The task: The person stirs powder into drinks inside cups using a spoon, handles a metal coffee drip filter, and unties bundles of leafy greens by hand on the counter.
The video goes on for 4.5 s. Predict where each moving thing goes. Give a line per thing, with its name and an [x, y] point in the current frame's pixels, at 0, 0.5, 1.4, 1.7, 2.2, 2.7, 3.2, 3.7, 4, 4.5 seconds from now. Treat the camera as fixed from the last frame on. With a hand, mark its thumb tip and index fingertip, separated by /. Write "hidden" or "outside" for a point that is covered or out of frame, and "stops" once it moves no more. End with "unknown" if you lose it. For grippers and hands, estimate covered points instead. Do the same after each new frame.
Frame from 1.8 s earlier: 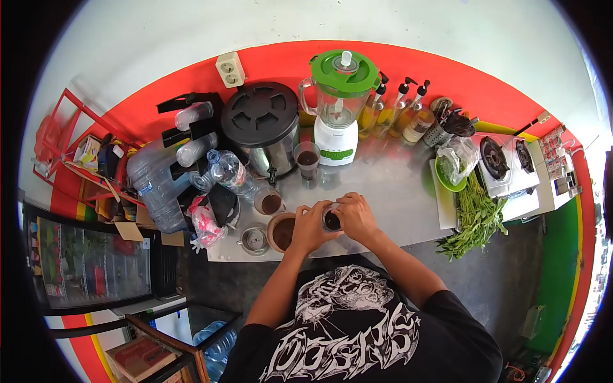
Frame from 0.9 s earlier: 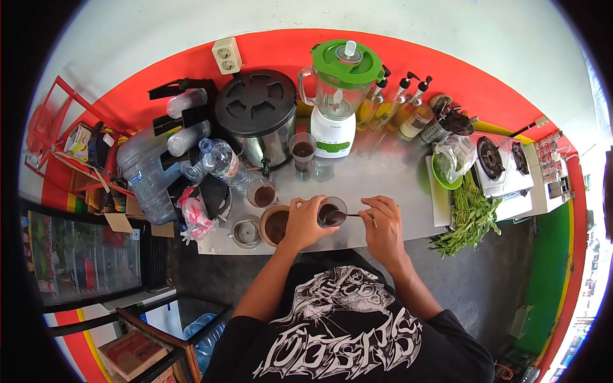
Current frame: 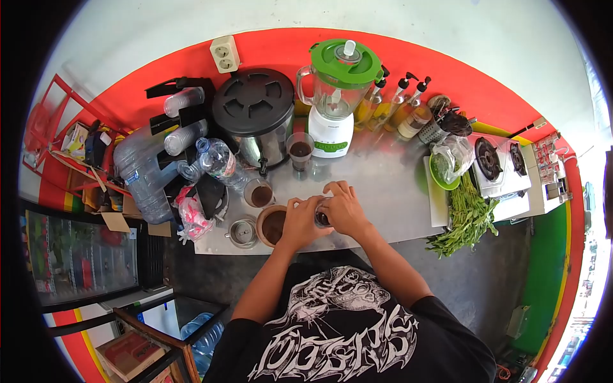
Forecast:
clear plastic cup of dark drink: [324, 214] [325, 213] [326, 214] [326, 214] [329, 214] [327, 215] [325, 215] [324, 215] [324, 209] [312, 186]
metal spoon: hidden hidden hidden hidden [342, 209] [336, 215] [334, 212] [332, 209] [331, 207] [332, 186]
left hand: [331, 230]/[324, 199] [331, 231]/[325, 200] [330, 231]/[324, 200] [332, 231]/[325, 199] [334, 231]/[324, 199] [334, 231]/[324, 200] [334, 232]/[324, 200] [331, 232]/[324, 197] [328, 226]/[323, 191] [316, 202]/[306, 168]
right hand: [322, 211]/[323, 208] [327, 210]/[326, 209] [329, 208]/[330, 208] [330, 209]/[333, 208] [351, 198]/[353, 199] [341, 212]/[342, 210] [328, 210]/[327, 208] [326, 209]/[324, 207] [334, 203]/[336, 202] [343, 178]/[347, 179]

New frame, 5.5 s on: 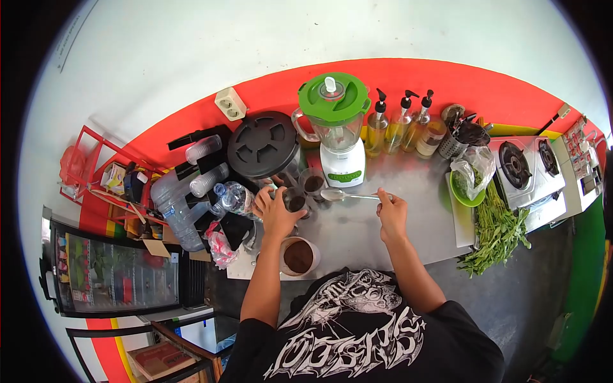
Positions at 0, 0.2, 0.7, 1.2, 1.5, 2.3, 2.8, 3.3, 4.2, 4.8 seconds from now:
clear plastic cup of dark drink: [276, 228] [276, 228] [276, 228] [276, 228] [276, 228] [276, 228] [276, 228] [278, 228] [320, 264] [315, 264]
metal spoon: [352, 196] [352, 196] [352, 198] [339, 209] [319, 230] [367, 228] [373, 226] [351, 240] hidden hidden
plastic tub of brown powder: [299, 257] [299, 257] [299, 257] [299, 257] [299, 257] [347, 235] [357, 226] stops
left hand: [305, 214]/[284, 190] [307, 213]/[284, 191] [308, 214]/[283, 195] [286, 249]/[264, 233] [279, 255]/[276, 246] [333, 239]/[329, 232] [317, 237]/[308, 223] [290, 234]/[265, 217] [327, 281]/[319, 251] [324, 277]/[314, 250]
right hand: [379, 189]/[372, 197] [379, 189]/[372, 198] [379, 191]/[372, 199] [365, 197]/[360, 207] [340, 213]/[337, 222] [391, 223]/[388, 229] [403, 224]/[395, 230] [384, 238]/[376, 243] [321, 265]/[325, 262] [315, 262]/[318, 259]

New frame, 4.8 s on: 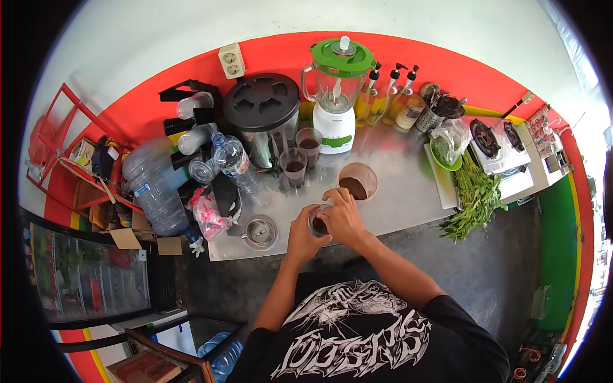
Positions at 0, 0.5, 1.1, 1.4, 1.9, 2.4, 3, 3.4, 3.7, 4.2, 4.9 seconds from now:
clear plastic cup of dark drink: [320, 222] [322, 221] [320, 221] [320, 222] [321, 222] [322, 221] [332, 230] [333, 235] [333, 236] [335, 237] [326, 237]
left hand: [330, 235]/[318, 207] [331, 236]/[317, 206] [331, 236]/[318, 207] [331, 236]/[318, 207] [333, 235]/[319, 206] [331, 236]/[318, 208] [338, 244]/[326, 215] [339, 250]/[331, 220] [340, 251]/[331, 221] [342, 251]/[334, 221] [333, 249]/[319, 222]
right hand: [321, 219]/[322, 216] [325, 219]/[326, 216] [325, 216]/[327, 215] [322, 218]/[326, 215] [323, 216]/[325, 215] [325, 216]/[332, 216] [365, 237]/[367, 236] [336, 235]/[337, 230] [333, 237]/[334, 233] [339, 233]/[342, 230] [366, 237]/[368, 238]

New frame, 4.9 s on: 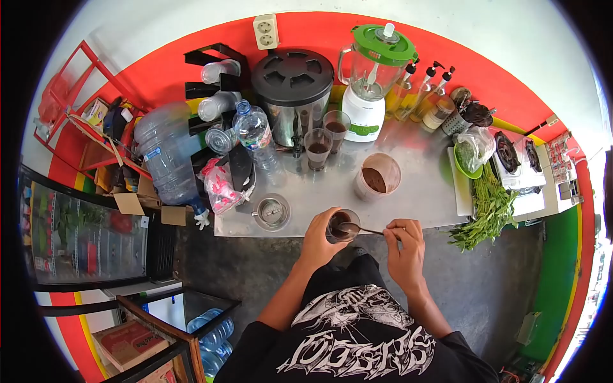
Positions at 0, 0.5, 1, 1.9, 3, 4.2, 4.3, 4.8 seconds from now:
clear plastic cup of dark drink: [342, 226] [341, 227] [343, 225] [338, 222] [345, 215] [312, 176] stops
metal spoon: [363, 230] hidden hidden [356, 218] [364, 218] [395, 219] [394, 219] [376, 187]
left hand: [348, 240]/[338, 209] [347, 241]/[341, 210] [349, 242]/[344, 208] [346, 235]/[336, 205] [351, 230]/[345, 197] [326, 184]/[305, 161] [326, 182]/[305, 158] [327, 184]/[303, 156]
right hand: [387, 231]/[389, 233] [348, 221]/[351, 216] [344, 226]/[347, 224] [365, 214]/[369, 214] [387, 210]/[386, 218] [424, 219]/[417, 228] [423, 218]/[417, 227] [410, 185]/[400, 197]

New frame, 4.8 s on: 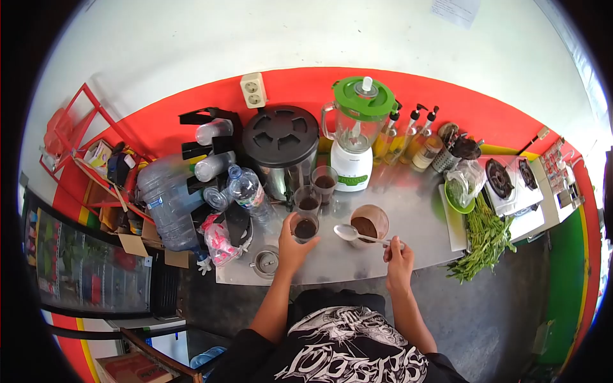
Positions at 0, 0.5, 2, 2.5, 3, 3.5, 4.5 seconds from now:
metal spoon: [364, 237] [325, 201] [309, 196] stops
metal coffee drip filter on a clear lid: [267, 261] [267, 261] [268, 263] [270, 267] [271, 276] [334, 249] [371, 222]
left hand: [318, 238]/[294, 212] [314, 244]/[288, 216] [278, 279]/[249, 257] [282, 284]/[249, 261] [285, 293]/[246, 269] [343, 275]/[309, 235] [375, 246]/[355, 209]
right hand: [395, 235]/[387, 247] [339, 199]/[342, 203] [288, 280]/[284, 263] [288, 281]/[289, 259] [297, 287]/[293, 264] [363, 262]/[363, 240] [379, 246]/[390, 212]

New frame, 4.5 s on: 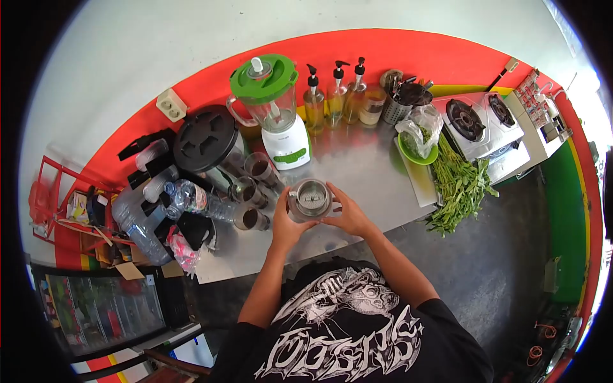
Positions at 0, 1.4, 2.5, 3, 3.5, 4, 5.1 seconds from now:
plastic tub of brown powder: [312, 204] [313, 216] [311, 216] [314, 217] [312, 220] [312, 222] [310, 227]
metal coffee drip filter on a clear lid: [311, 197] [312, 212] [311, 212] [317, 214] [315, 216] [315, 217] [311, 221]
left hand: [318, 223]/[290, 188] [320, 238]/[289, 202] [325, 232]/[289, 203] [330, 235]/[299, 204] [328, 233]/[293, 208] [328, 234]/[294, 210] [324, 239]/[291, 214]
right hand: [323, 221]/[328, 183] [322, 236]/[326, 191] [312, 233]/[322, 197] [316, 237]/[327, 200] [314, 238]/[325, 202] [316, 240]/[327, 205] [316, 243]/[327, 206]

